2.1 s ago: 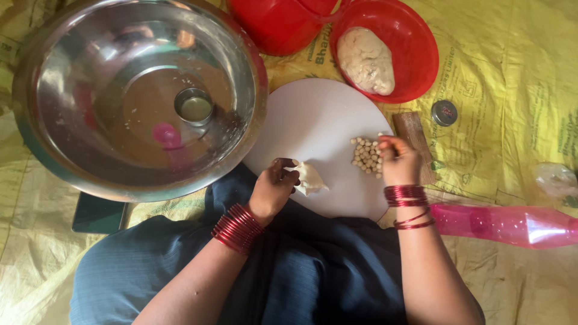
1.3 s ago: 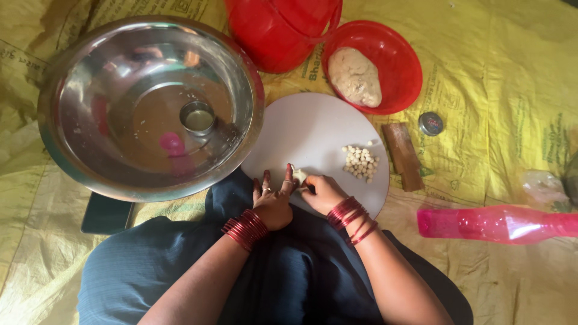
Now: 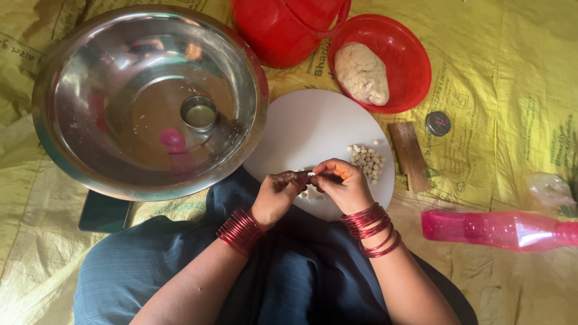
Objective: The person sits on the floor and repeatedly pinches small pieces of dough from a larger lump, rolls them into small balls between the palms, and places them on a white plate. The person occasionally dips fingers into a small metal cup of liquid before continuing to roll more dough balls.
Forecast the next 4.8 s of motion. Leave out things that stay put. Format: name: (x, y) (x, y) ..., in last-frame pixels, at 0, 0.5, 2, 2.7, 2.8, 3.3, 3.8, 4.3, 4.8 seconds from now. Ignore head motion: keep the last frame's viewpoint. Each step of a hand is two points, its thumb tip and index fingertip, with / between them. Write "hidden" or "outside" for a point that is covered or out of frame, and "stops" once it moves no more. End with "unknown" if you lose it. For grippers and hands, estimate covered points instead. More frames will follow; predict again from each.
small white dough lump: (307, 190) (307, 190) (307, 190) (307, 190) (307, 190) (313, 181) (308, 176) (304, 182) (304, 186)
tiny dough ball: (312, 174) (308, 176) (309, 178) (361, 156) hidden hidden hidden hidden hidden
tiny dough ball: hidden hidden hidden hidden hidden hidden hidden (311, 195) (330, 182)
left hand: (302, 182)/(311, 179) (305, 180)/(306, 175) (302, 177)/(307, 181) (299, 182)/(293, 179) (303, 185)/(297, 182) (295, 179)/(290, 176) (298, 189)/(296, 183) (299, 201)/(301, 180) (300, 203)/(298, 192)
right hand: (316, 179)/(316, 174) (315, 179)/(313, 170) (309, 184)/(313, 163) (362, 156)/(361, 151) (371, 153)/(370, 149) (310, 196)/(319, 183) (305, 189)/(306, 185) (313, 197)/(312, 196) (339, 178)/(332, 176)

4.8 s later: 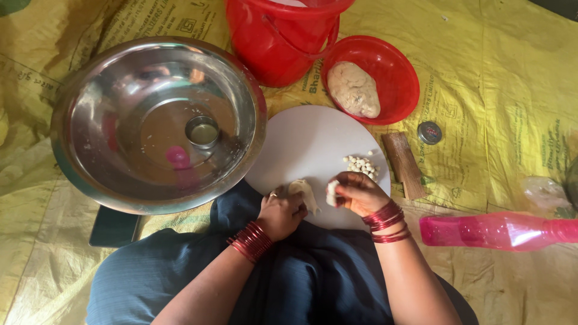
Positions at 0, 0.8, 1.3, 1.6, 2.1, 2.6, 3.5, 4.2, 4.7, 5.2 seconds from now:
tiny dough ball: (331, 191) (309, 194) (308, 189) (307, 187) (306, 187) (310, 193) (319, 192) (369, 172) hidden hidden
left hand: (305, 214)/(303, 204) (306, 199)/(308, 192) (305, 196)/(307, 185) (307, 194)/(309, 182) (306, 193)/(310, 192) (301, 193)/(312, 200) (291, 190)/(294, 195) (295, 191)/(296, 188) (296, 198)/(292, 195) (300, 214)/(302, 193)
right hand: (340, 187)/(333, 185) (319, 192)/(311, 189) (318, 189)/(315, 185) (318, 187)/(314, 183) (309, 192)/(314, 176) (314, 197)/(314, 171) (317, 194)/(315, 185) (370, 171)/(370, 171) (309, 211)/(316, 202) (309, 196)/(312, 194)

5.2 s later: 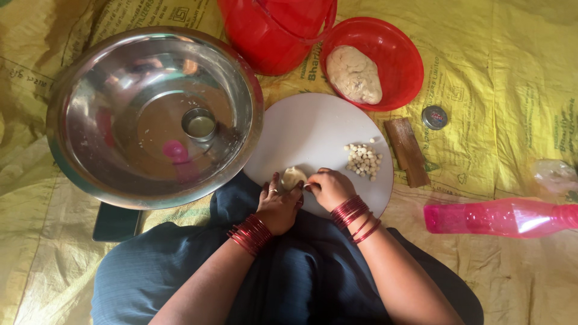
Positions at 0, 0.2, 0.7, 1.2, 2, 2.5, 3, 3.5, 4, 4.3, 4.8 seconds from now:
tiny dough ball: hidden (309, 190) (314, 172) (306, 181) (304, 179) (306, 178) (305, 177) (301, 179) (311, 190) (314, 193) (334, 180)
left hand: (300, 205)/(302, 184) (299, 204)/(299, 185) (303, 191)/(301, 183) (303, 185)/(297, 181) (302, 182)/(304, 182) (301, 185)/(301, 174) (304, 185)/(306, 177) (299, 184)/(307, 183) (307, 193)/(309, 196) (310, 197)/(311, 203) (294, 171)/(302, 175)
right hand: (309, 186)/(312, 185) (307, 186)/(310, 190) (325, 168)/(318, 172) (316, 178)/(305, 183) (305, 183)/(306, 177) (310, 180)/(309, 177) (316, 178)/(312, 173) (306, 186)/(312, 165) (310, 195)/(311, 169) (316, 198)/(320, 175) (345, 168)/(332, 158)

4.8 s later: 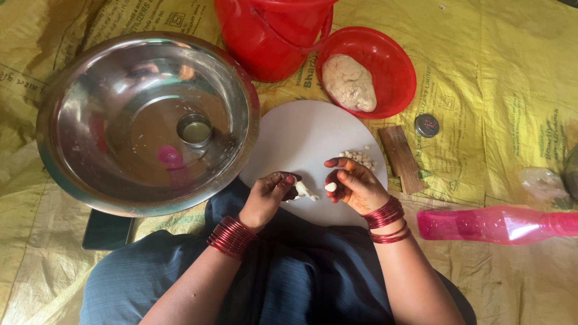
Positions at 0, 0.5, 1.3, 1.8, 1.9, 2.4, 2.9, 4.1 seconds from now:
tiny dough ball: (331, 187) (417, 145) (349, 168) (300, 184) (300, 182) (302, 183) (301, 184) (299, 187)
left hand: (290, 178)/(298, 182) (292, 186)/(296, 181) (298, 193)/(298, 185) (296, 189)/(298, 183) stops
right hand: (342, 175)/(329, 166) (424, 143)/(420, 141) (328, 173)/(324, 169) (303, 188)/(300, 180) (303, 189)/(301, 178) (306, 187)/(306, 181) (303, 189)/(308, 185) (298, 195)/(294, 175)

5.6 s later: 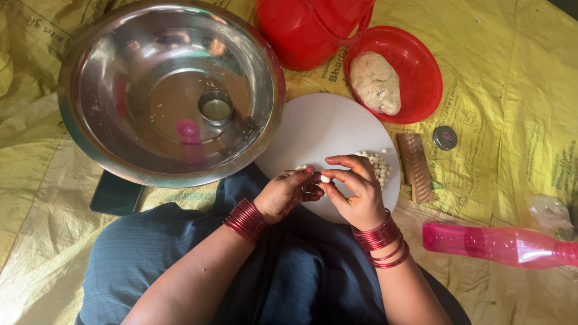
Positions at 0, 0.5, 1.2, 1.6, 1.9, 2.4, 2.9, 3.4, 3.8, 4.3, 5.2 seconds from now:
small white dough lump: (303, 170) (303, 170) (303, 170) (303, 170) (309, 178) (304, 177) (315, 175) stops
tiny dough ball: (325, 179) (323, 180) (378, 165) hidden hidden hidden hidden hidden hidden hidden hidden
tiny dough ball: hidden hidden hidden hidden hidden hidden (321, 190) (324, 180) (320, 179) (323, 177) (325, 179)
left hand: (306, 168)/(320, 177) (315, 179)/(320, 180) (311, 177)/(316, 179) (305, 186)/(305, 181) (304, 193)/(305, 182) (298, 207)/(318, 179) (310, 191)/(314, 185) (321, 182)/(325, 175) (317, 183)/(318, 173) (317, 181)/(318, 173) (321, 184)/(326, 177)
right hand: (324, 184)/(326, 173) (318, 187)/(319, 171) (376, 165)/(377, 158) (369, 167)/(369, 160) (316, 190)/(321, 186) (322, 187)/(324, 185) (330, 191)/(321, 187) (332, 176)/(330, 172) (327, 178)/(324, 175) (334, 177)/(331, 171) (331, 185)/(332, 178)

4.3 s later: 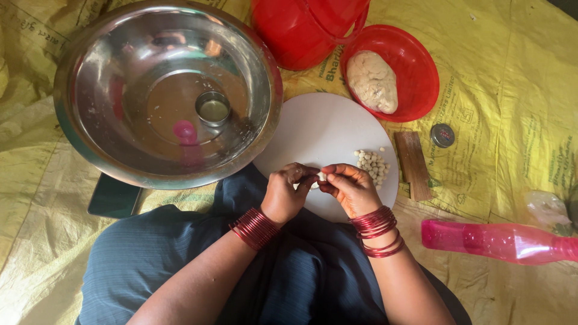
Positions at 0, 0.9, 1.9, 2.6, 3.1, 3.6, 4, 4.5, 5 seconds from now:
tiny dough ball: (322, 176) (324, 178) (314, 174) (316, 187) (311, 185) (318, 187) (351, 172) (360, 165) (369, 157)
left hand: (315, 180)/(316, 172) (319, 183)/(324, 176) (308, 179)/(317, 176) (313, 191)/(317, 190) (306, 184)/(305, 193) (301, 186)/(300, 183) (301, 179)/(296, 181) (307, 185)/(304, 181) (308, 180)/(304, 182)
right hand: (332, 176)/(329, 170) (329, 184)/(330, 177) (321, 181)/(322, 173) (326, 194)/(323, 164) (311, 191)/(310, 165) (314, 188)/(322, 171) (348, 173)/(350, 168) (374, 168)/(375, 152) (364, 162)/(368, 157)

